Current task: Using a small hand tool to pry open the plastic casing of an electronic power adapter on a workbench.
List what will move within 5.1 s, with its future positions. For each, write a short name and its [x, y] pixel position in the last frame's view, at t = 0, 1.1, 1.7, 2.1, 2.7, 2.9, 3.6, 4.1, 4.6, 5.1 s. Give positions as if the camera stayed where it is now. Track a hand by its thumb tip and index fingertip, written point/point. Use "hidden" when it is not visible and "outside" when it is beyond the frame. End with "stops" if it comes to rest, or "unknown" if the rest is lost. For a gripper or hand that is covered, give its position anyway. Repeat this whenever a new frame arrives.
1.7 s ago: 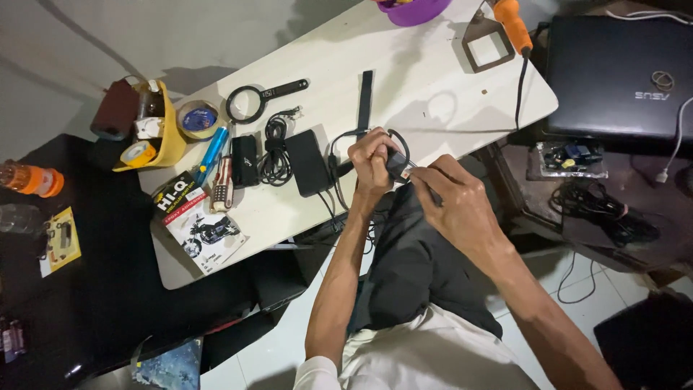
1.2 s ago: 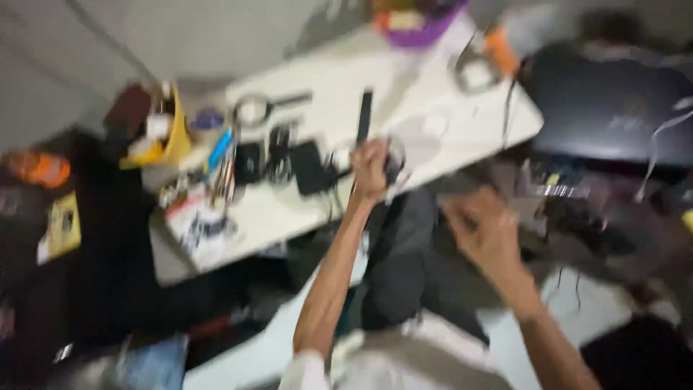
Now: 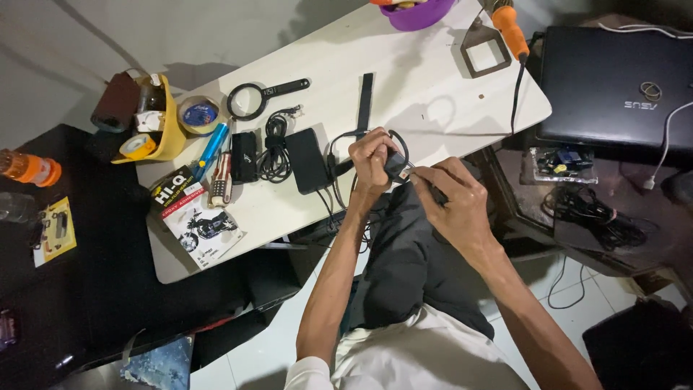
small dark metal-tipped prying tool: [430, 186] [428, 187] [431, 187] [431, 192] [464, 195] [451, 192] [426, 185] [422, 185] [426, 191] [451, 180]
left hand: [384, 145]/[396, 156] [384, 148]/[398, 156] [386, 145]/[398, 154] [385, 147]/[399, 159] [378, 141]/[394, 156] [380, 144]/[394, 159] [379, 143]/[393, 154] [380, 143]/[394, 155] [386, 146]/[397, 156] [369, 137]/[383, 151]
right hand: [415, 177]/[414, 175] [415, 177]/[415, 174] [416, 174]/[414, 171] [418, 180]/[418, 183] [447, 184]/[446, 183] [436, 180]/[434, 181] [411, 173]/[410, 172] [409, 172]/[407, 170] [414, 179]/[411, 178] [436, 170]/[434, 169]

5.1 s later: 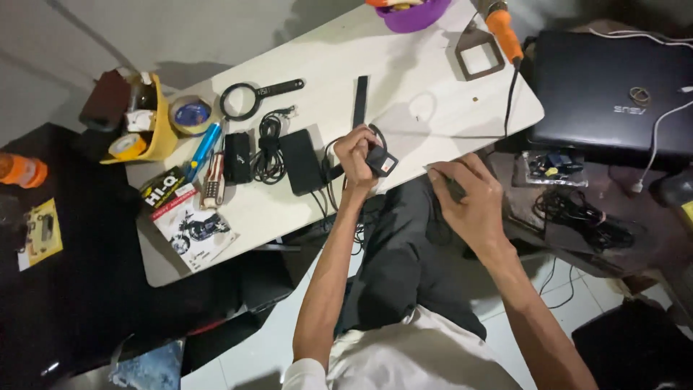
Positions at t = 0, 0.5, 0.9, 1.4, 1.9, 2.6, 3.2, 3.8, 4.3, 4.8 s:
black power adapter with white label: [381, 161] [383, 162] [382, 160] [384, 161] [380, 148] [382, 161] [384, 158] [384, 153] [387, 152] [386, 148]
small dark metal-tipped prying tool: [448, 183] [415, 179] [411, 180] [409, 179] [434, 189] [418, 183] [417, 179] [414, 168] stops
right hand: [433, 173]/[431, 172] [400, 168]/[398, 166] [398, 169]/[396, 168] [395, 166]/[393, 165] [421, 190]/[419, 189] [398, 169]/[399, 166] [400, 167]/[402, 168] [402, 162]/[402, 165] [402, 159]/[406, 156] [402, 158]/[403, 155]

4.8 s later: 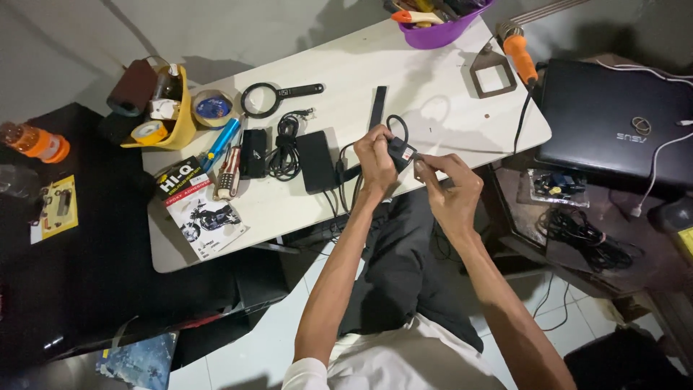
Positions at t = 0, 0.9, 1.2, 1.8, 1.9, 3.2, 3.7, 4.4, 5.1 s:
black power adapter with white label: [401, 153] [406, 154] [404, 154] [403, 152] [404, 151] [413, 161] [409, 161] [408, 166] [421, 163]
small dark metal-tipped prying tool: [432, 169] [432, 163] [433, 163] [426, 160] [427, 159] [427, 161] [423, 161] [420, 167] [461, 176]
left hand: [384, 139]/[392, 146] [390, 139]/[398, 146] [386, 139]/[394, 146] [386, 138]/[394, 145] [387, 139]/[394, 146] [400, 143]/[405, 150] [396, 142]/[403, 150] [396, 142]/[405, 153] [408, 143]/[415, 152]
right hand: [418, 162]/[420, 159] [425, 158]/[426, 158] [422, 159]/[425, 148] [422, 161]/[426, 170] [423, 160]/[427, 170] [441, 171]/[437, 175] [439, 171]/[437, 177] [435, 170]/[437, 183] [462, 181]/[462, 186]

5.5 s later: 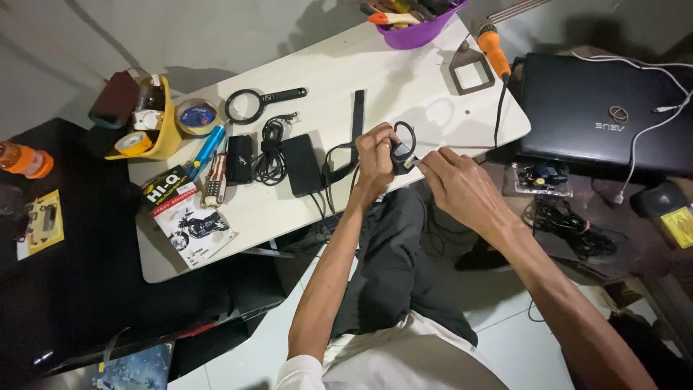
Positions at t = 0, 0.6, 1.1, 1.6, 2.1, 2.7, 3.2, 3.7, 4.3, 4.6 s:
small dark metal-tipped prying tool: [419, 163] [414, 159] [413, 159] [411, 158] [410, 158] [428, 168] [415, 162] [406, 154] [404, 154] [411, 158]
right hand: [422, 168]/[425, 173] [417, 165]/[420, 170] [417, 166]/[421, 171] [414, 164]/[415, 168] [414, 163]/[415, 169] [416, 164]/[418, 170] [406, 159]/[411, 166] [406, 157]/[411, 164] [409, 158]/[415, 170] [415, 163]/[421, 174]

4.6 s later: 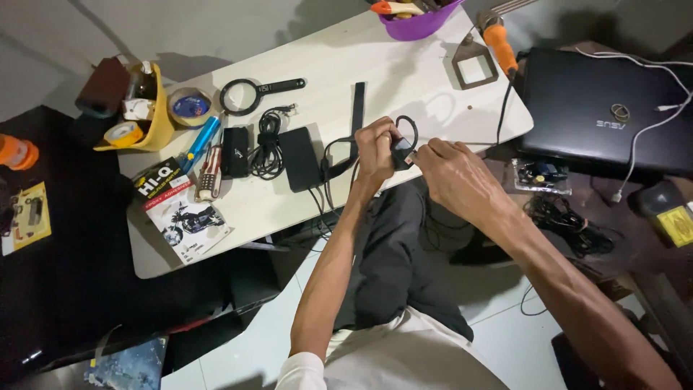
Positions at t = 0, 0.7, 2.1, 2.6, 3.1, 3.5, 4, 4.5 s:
black power adapter with white label: [402, 155] [396, 156] [399, 176] [398, 176] [389, 169] [387, 166] stops
small dark metal-tipped prying tool: [416, 155] [467, 198] [460, 195] [442, 193] [445, 188] [428, 184] [424, 184] [423, 184]
left hand: [391, 133]/[400, 144] [378, 129]/[393, 143] [381, 155]/[386, 157] [383, 158]/[388, 161] [372, 151]/[387, 157] [373, 145]/[386, 155] [370, 143]/[382, 153] [369, 143]/[381, 152]
right hand: [420, 160]/[425, 171] [460, 200]/[460, 203] [446, 188]/[447, 171] [415, 183]/[420, 172] [432, 178]/[429, 165] [417, 176]/[416, 167] [410, 172]/[408, 168] [409, 172]/[407, 169]

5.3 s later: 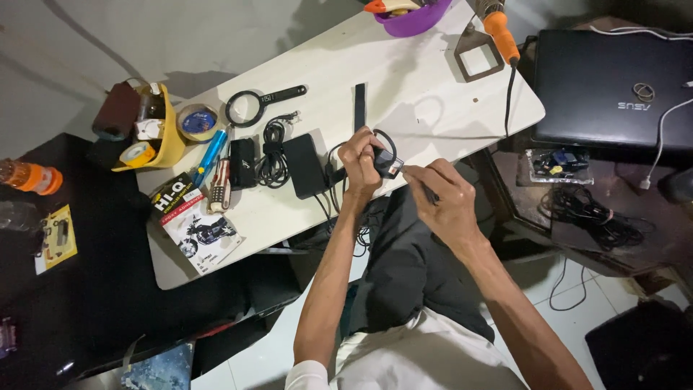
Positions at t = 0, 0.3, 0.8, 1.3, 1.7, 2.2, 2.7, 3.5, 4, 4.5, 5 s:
black power adapter with white label: [387, 165] [389, 164] [378, 154] [383, 152] [387, 149] [386, 160] [392, 154] stops
small dark metal-tipped prying tool: [422, 185] [421, 184] [442, 199] [413, 177] [409, 159] [396, 142] [418, 165] [442, 176] [428, 178] [423, 177] [420, 176]
left hand: [372, 146]/[382, 153] [375, 146]/[383, 153] [358, 142]/[374, 148] [356, 143]/[381, 146] [363, 147]/[379, 147] [378, 143]/[401, 136] [378, 149]/[400, 142] [366, 123]/[391, 146] [367, 126]/[390, 145] [362, 124]/[387, 144] [361, 125]/[387, 144]
right hand: [409, 171]/[404, 172] [406, 169]/[402, 171] [426, 194]/[422, 191] [389, 175]/[401, 158] [376, 164]/[399, 141] [392, 172]/[391, 142] [391, 170]/[403, 148] [428, 169]/[429, 157] [411, 166]/[412, 165] [404, 164]/[407, 161] [404, 164]/[407, 163]

